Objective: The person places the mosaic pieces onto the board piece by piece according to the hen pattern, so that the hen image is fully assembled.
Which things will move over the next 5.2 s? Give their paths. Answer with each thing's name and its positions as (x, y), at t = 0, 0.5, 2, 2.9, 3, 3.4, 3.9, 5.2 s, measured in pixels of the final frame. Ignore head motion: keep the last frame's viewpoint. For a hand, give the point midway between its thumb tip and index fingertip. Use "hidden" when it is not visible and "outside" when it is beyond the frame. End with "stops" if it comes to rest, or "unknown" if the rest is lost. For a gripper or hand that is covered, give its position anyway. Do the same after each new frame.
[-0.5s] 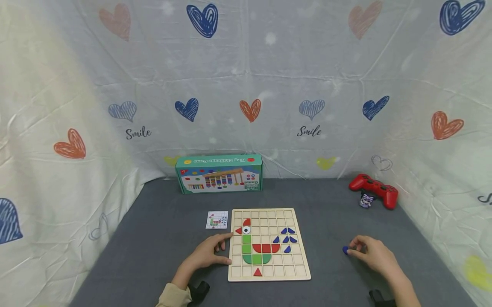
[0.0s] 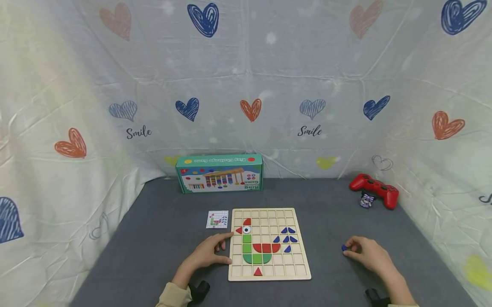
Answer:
blue mosaic piece: (344, 248) (336, 246) (298, 246) stops
right hand: (344, 252) (335, 249) (296, 249) (294, 251) (294, 251) (295, 251) (306, 247) (353, 248)

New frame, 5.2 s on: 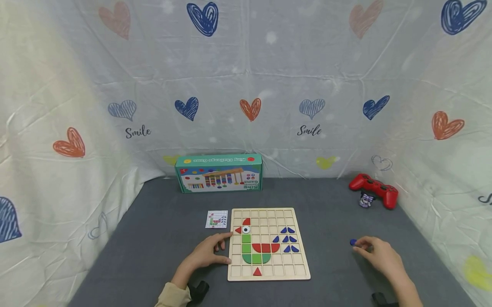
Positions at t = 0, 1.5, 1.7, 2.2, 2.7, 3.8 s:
blue mosaic piece: (353, 242) (337, 237) (331, 238) (315, 242) (306, 247) (298, 258)
right hand: (353, 248) (335, 241) (329, 241) (313, 244) (302, 250) (298, 259)

